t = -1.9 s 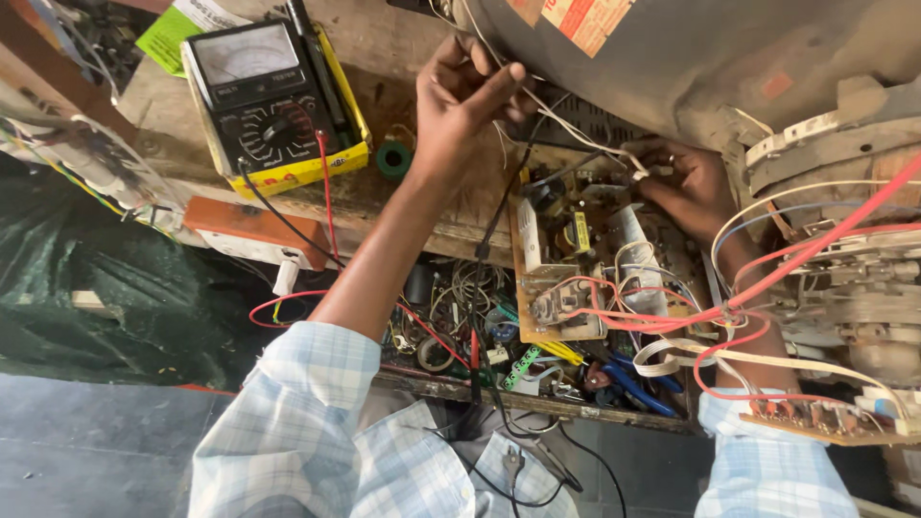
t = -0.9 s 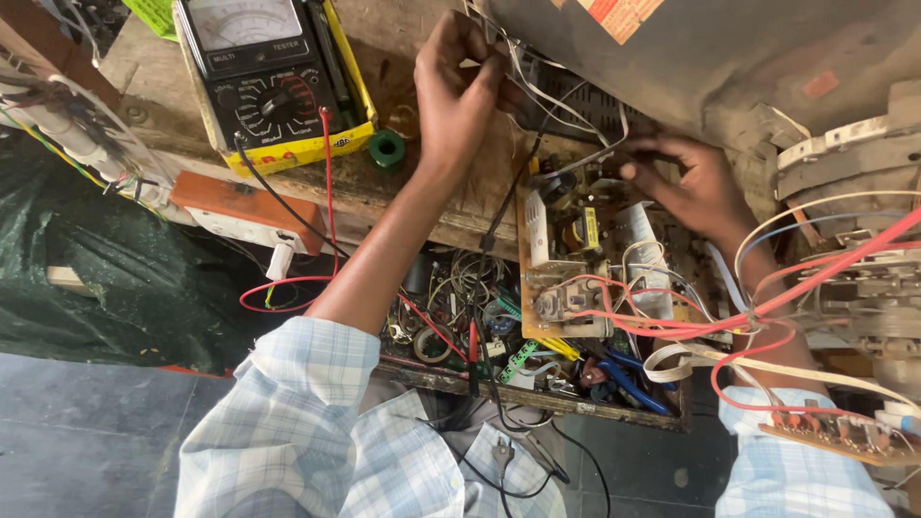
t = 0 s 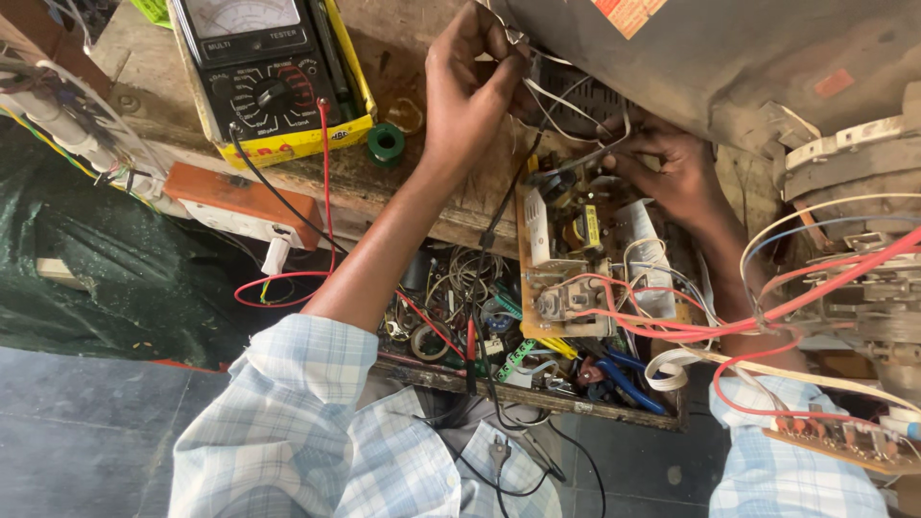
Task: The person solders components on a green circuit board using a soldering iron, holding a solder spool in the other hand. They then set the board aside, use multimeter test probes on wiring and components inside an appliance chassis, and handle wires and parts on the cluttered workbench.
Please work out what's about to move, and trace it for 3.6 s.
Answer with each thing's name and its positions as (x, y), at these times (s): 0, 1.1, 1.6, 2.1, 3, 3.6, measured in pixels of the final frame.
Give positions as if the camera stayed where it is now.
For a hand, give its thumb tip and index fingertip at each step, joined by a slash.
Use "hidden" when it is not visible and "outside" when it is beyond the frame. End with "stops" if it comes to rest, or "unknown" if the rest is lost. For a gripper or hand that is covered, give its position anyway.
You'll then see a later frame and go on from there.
thin white wires: (541, 86) (536, 86) (530, 80) (541, 81) (530, 73) (534, 67)
left hand: (520, 52)/(503, 50) (516, 31)/(506, 37) (475, 30)/(473, 17) (500, 119)/(523, 96) (501, 102)/(526, 91) (512, 108)/(525, 94)
right hand: (612, 165)/(606, 148) (616, 170)/(602, 154) (615, 166)/(606, 149) (616, 163)/(607, 146) (641, 166)/(630, 140) (798, 336)/(798, 310)

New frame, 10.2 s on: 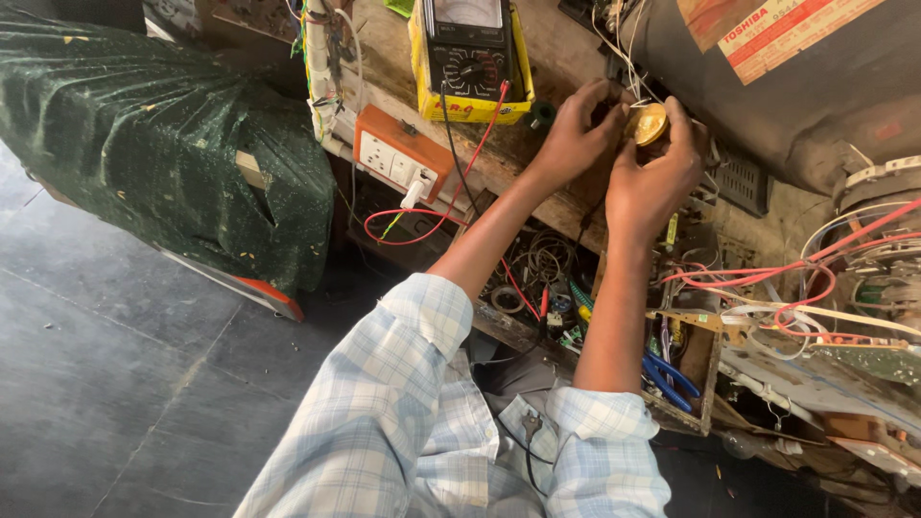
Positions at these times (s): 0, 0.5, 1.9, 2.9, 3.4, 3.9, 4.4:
thin white wires: (636, 83) (634, 82) (635, 88) (640, 110) (634, 103) (622, 106) (624, 104)
round yellow flux tin: (648, 124) (646, 126) (651, 129) (604, 168) (609, 165) stops
left hand: (630, 101)/(629, 94) (628, 103)/(629, 94) (629, 113)/(632, 103) (610, 103)/(627, 89) (595, 100)/(604, 92) (581, 89)/(595, 86) (584, 91)/(599, 87)
right hand: (630, 138)/(669, 101) (632, 141)/(665, 100) (639, 149)/(665, 103) (587, 177)/(609, 169) (581, 176)/(598, 160) (584, 221)/(600, 185) (554, 211)/(574, 176)

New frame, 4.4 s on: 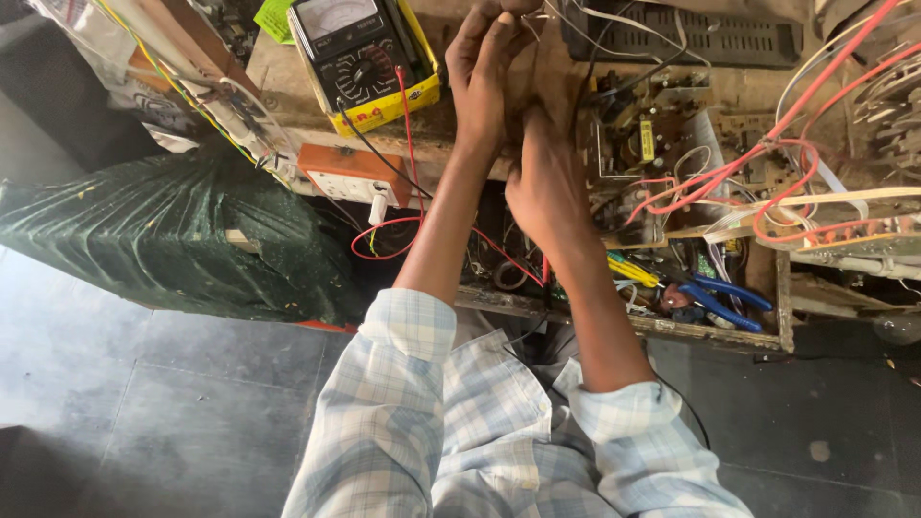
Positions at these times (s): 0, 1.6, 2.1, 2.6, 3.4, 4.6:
right hand: (524, 164)/(530, 119) (651, 329)/(645, 315) (622, 342)/(623, 338) (632, 323)/(638, 319) outside outside

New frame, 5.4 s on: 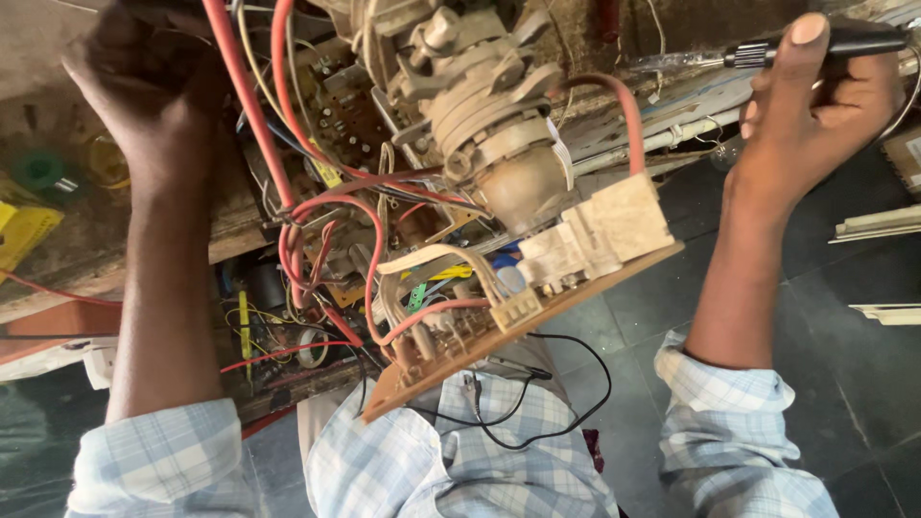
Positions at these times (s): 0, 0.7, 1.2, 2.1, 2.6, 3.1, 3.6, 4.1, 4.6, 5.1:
thin white wires: hidden (202, 34) (198, 34) hidden hidden hidden hidden (301, 28) stops
black-handled soldering iron: (763, 53) (762, 53) (759, 49) hidden hidden hidden hidden (478, 7) stops
left hand: (226, 50)/(196, 37) (233, 57)/(189, 30) (244, 43)/(216, 23) (242, 57)/(186, 32) (253, 55)/(245, 58) (266, 67)/(249, 81) (286, 57)/(280, 64) (281, 34)/(268, 35) (281, 35)/(266, 22) (277, 38)/(263, 25)
right hand: (802, 36)/(786, 64) (803, 36)/(794, 61) (805, 36)/(792, 66) (783, 34)/(753, 65) (639, 38)/(614, 53) (571, 40)/(540, 49) (537, 34)/(517, 53) outside outside/(532, 6) outside/(525, 10)

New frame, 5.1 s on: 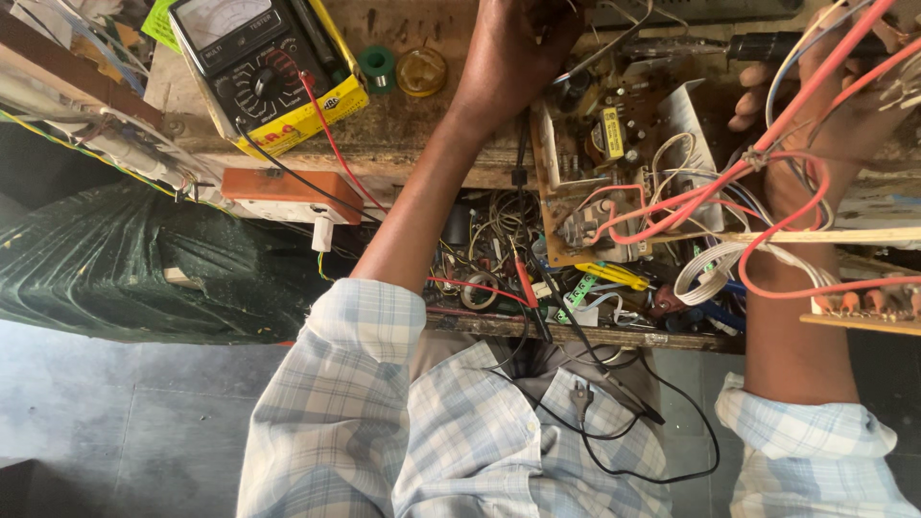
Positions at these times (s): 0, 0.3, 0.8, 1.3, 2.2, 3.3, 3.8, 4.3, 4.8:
thin white wires: (602, 14) (601, 16) (603, 17) (600, 16) (587, 5) outside (617, 5) (617, 23) (612, 20)
black-handled soldering iron: (748, 46) (747, 47) (748, 47) (759, 49) (781, 71) (780, 72) (771, 72) (758, 65) (753, 63)
left hand: (579, 18)/(578, 4) (580, 18)/(578, 6) (581, 18)/(578, 5) (579, 19)/(578, 3) (581, 15)/(582, 5) (557, 9)/outside (568, 29)/(583, 15) (581, 53)/(599, 37) (576, 51)/(595, 35)
right hand: (888, 61)/(798, 61) (875, 57)/(808, 61) (890, 62)/(806, 71) (832, 45)/(823, 56) (854, 73)/(853, 60) (855, 93)/(848, 70) (855, 62)/(843, 76) (836, 44)/(845, 47) (795, 71)/(809, 66)

